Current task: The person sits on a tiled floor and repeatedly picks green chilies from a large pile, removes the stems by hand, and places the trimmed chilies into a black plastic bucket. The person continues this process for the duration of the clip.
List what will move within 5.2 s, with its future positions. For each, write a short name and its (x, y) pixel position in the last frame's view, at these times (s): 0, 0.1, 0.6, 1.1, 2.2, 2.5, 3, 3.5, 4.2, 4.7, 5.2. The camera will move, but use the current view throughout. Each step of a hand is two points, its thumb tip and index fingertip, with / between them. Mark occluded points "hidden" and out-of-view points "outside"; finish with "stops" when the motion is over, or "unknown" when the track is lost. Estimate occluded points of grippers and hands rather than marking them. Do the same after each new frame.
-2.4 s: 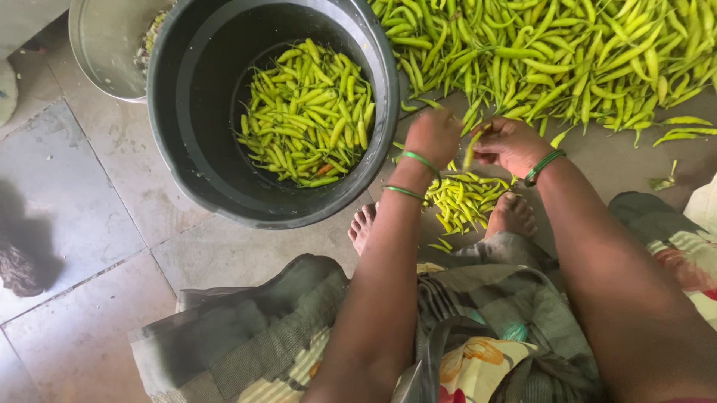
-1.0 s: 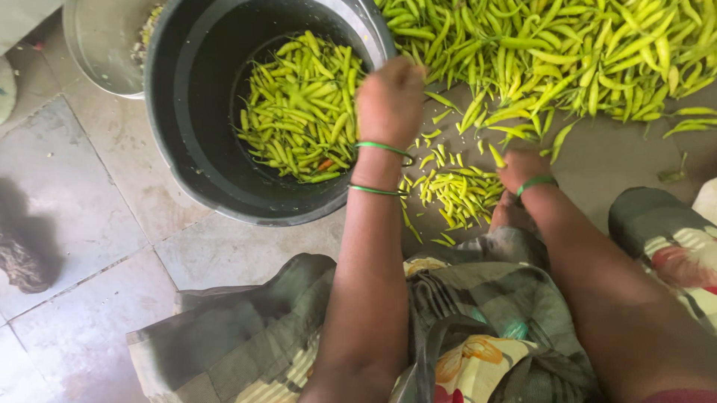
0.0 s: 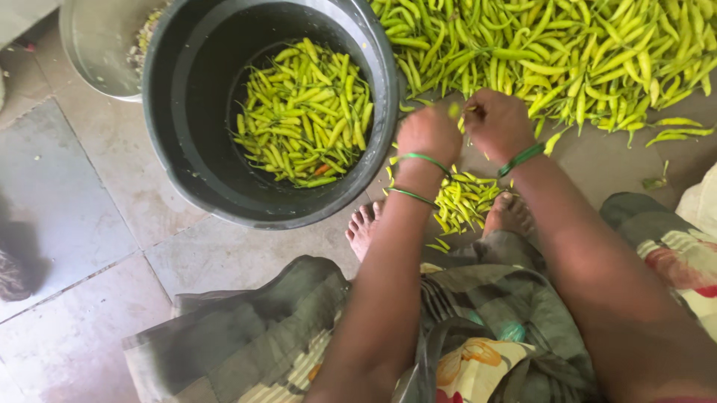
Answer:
green chili: (454, 111) (428, 79) hidden hidden hidden hidden hidden hidden hidden hidden hidden
green chili: hidden hidden hidden hidden (488, 135) (468, 138) (473, 108) (366, 28) hidden hidden hidden
green chili: hidden hidden hidden hidden hidden hidden hidden hidden (489, 142) (461, 135) (463, 112)
left hand: (450, 117)/(442, 118) (429, 90)/(414, 92) (440, 82)/(426, 72) (451, 127)/(435, 119) (444, 137)/(434, 131) (463, 151)/(455, 139) (464, 119)/(473, 128) (375, 65)/(362, 46) (461, 105)/(455, 95) (455, 136)/(453, 130) (447, 128)/(450, 130)
right hand: (463, 120)/(465, 111) (480, 128)/(475, 110) (507, 172)/(515, 174) (508, 146)/(504, 142) (484, 145)/(495, 135) (477, 127)/(470, 121) (482, 88)/(483, 91) (472, 120)/(471, 108) (489, 122)/(484, 123) (467, 116)/(463, 115) (472, 94)/(471, 94)

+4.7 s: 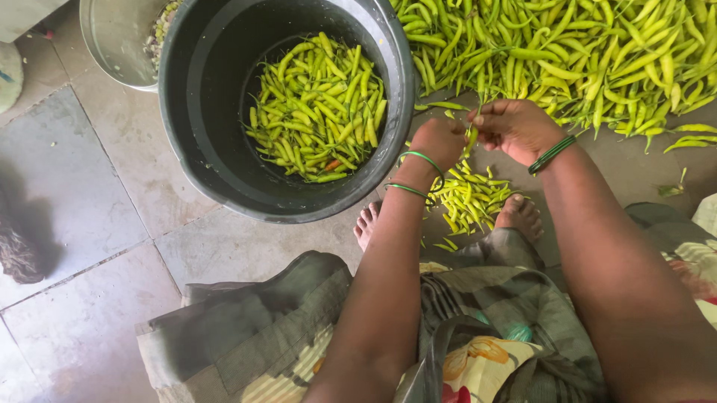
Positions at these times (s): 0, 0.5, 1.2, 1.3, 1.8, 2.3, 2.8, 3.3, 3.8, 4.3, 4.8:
green chili: (472, 139) (475, 116) hidden hidden hidden hidden hidden hidden hidden hidden hidden
green chili: hidden hidden hidden hidden (462, 141) (477, 98) (329, 39) hidden hidden hidden hidden
left hand: (466, 139)/(464, 134) (458, 131)/(460, 133) (420, 185)/(412, 183) (423, 182)/(415, 180) (463, 137)/(457, 149) (481, 104)/(476, 93) (370, 73)/(337, 47) (421, 74)/(422, 63) (471, 111)/(465, 101) (444, 135)/(443, 133) (459, 67)/(456, 57)
right hand: (479, 119)/(475, 119) (485, 98)/(485, 98) (447, 147)/(455, 146) (453, 175)/(464, 168) (477, 147)/(468, 148) (486, 97)/(487, 102) (439, 173)/(440, 161) (466, 173)/(468, 166) (462, 171)/(457, 160) (465, 156)/(463, 153) (462, 157)/(464, 140)

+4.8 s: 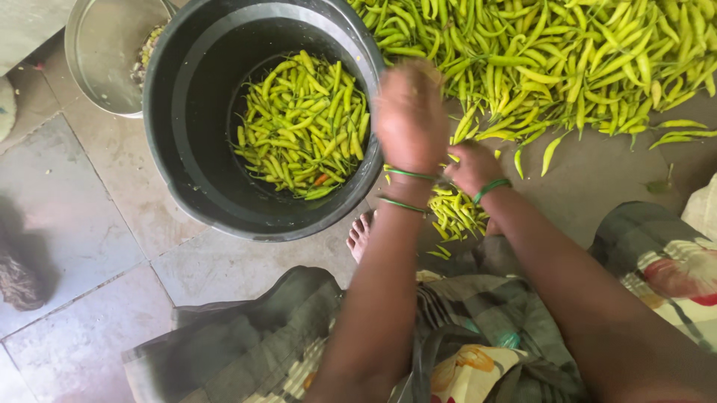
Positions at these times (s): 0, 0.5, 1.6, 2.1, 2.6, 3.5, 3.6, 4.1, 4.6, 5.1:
green chili: hidden hidden (532, 147) (476, 110) (448, 86) hidden hidden hidden hidden hidden
green chili: hidden hidden hidden hidden hidden (530, 131) (533, 133) (525, 112) (518, 123) (404, 95)
green chili: hidden hidden hidden hidden hidden (567, 164) (575, 176) (571, 189) hidden hidden
left hand: (432, 83)/(428, 74) (404, 70)/(395, 46) (517, 175)/(523, 130) (491, 115)/(481, 114) (466, 81)/(460, 84) (524, 140)/(511, 119) (520, 144)/(513, 140) (497, 132)/(511, 121) (496, 137)/(504, 129) (400, 113)/(395, 100)
right hand: (450, 166)/(451, 148) (504, 159)/(498, 147) (537, 151)/(528, 150) (506, 173)/(516, 146) (487, 115)/(493, 113) (527, 94)/(514, 94) (544, 92)/(528, 97) (554, 119)/(554, 115) (524, 131)/(532, 116) (531, 126)/(535, 111)

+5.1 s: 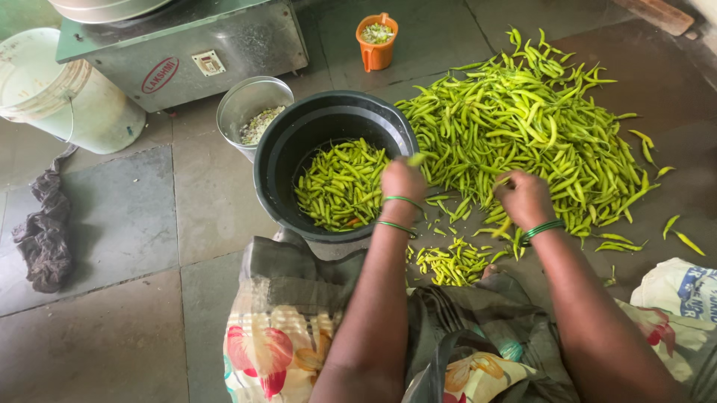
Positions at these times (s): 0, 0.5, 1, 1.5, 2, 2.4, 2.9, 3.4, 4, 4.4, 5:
green chili: hidden hidden hidden hidden hidden hidden (473, 208) (469, 180) (465, 193) (377, 144) hidden
left hand: (413, 170)/(410, 163) (505, 214)/(498, 184) (453, 172)/(451, 168) (466, 173)/(459, 163) (391, 162)/(369, 140) (445, 172)/(443, 164) (461, 204)/(458, 199) (461, 191)/(463, 193) (462, 195)/(460, 201) (378, 153)/(363, 134) (433, 158)/(428, 149)
right hand: (494, 187)/(497, 180) (506, 158)/(501, 159) (477, 186)/(471, 187) (481, 180)/(478, 183) (510, 212)/(515, 207) (500, 252)/(504, 238) (477, 219)/(468, 216) (469, 183)/(466, 186) (475, 175)/(478, 175) (526, 200)/(522, 196) (497, 264)/(511, 264)

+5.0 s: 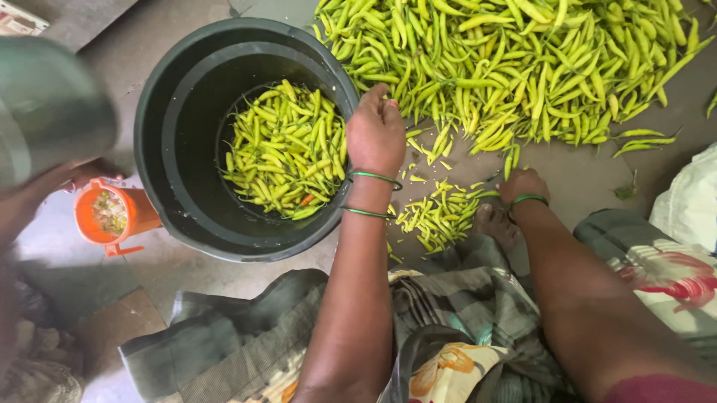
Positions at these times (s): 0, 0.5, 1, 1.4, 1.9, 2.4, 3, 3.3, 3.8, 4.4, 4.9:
green chili: hidden (442, 142) (425, 143) (430, 127) (312, 85) hidden hidden hidden hidden hidden hidden
green chili: hidden hidden hidden (439, 158) (453, 139) (425, 135) (429, 125) hidden hidden hidden hidden
left hand: (392, 104)/(383, 89) (438, 127)/(424, 114) (419, 114)/(416, 110) (427, 114)/(423, 113) (333, 86)/(316, 74) (416, 105)/(417, 116) (424, 106)/(420, 103) (351, 96)/(351, 88) (348, 95)/(331, 78) (428, 138)/(424, 129) (440, 150)/(435, 151)
right hand: (497, 183)/(513, 178) (456, 157)/(456, 157) (440, 151)/(430, 147) (434, 143)/(434, 148) (459, 117)/(456, 122) (447, 126)/(437, 131) (439, 127)/(437, 135) (463, 149)/(464, 145) (462, 163)/(447, 141) (463, 153)/(461, 150) (453, 128)/(450, 129)

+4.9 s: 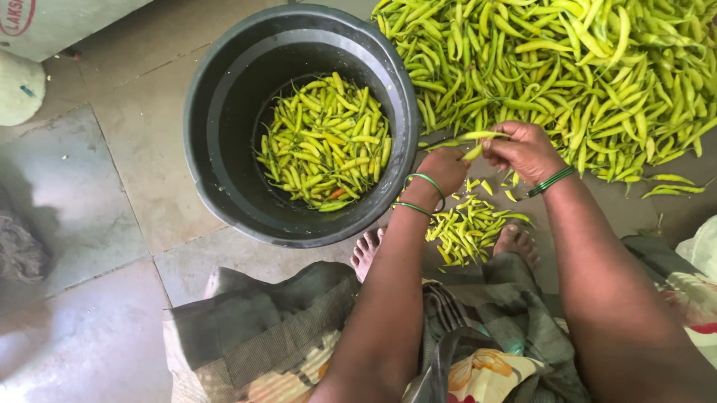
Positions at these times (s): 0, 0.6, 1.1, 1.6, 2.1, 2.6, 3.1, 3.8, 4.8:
green chili: (475, 151) (374, 95) hidden hidden hidden hidden hidden hidden hidden
green chili: hidden hidden (469, 175) (456, 124) hidden hidden hidden hidden hidden
green chili: hidden hidden hidden hidden hidden hidden (465, 156) (377, 99) hidden
left hand: (468, 162)/(462, 162) (377, 106)/(363, 101) (457, 114)/(452, 103) (455, 114)/(453, 116) (450, 91)/(448, 82) (398, 91)/(389, 79) (459, 153)/(451, 150) (387, 106)/(368, 92) (456, 120)/(453, 139)
right hand: (486, 141)/(483, 142) (473, 174)/(463, 160) (480, 186)/(481, 182) (476, 135)/(469, 136) (472, 135)/(471, 136) (452, 195)/(450, 181) (477, 147)/(473, 150) (495, 164)/(495, 155) (471, 134)/(459, 140)

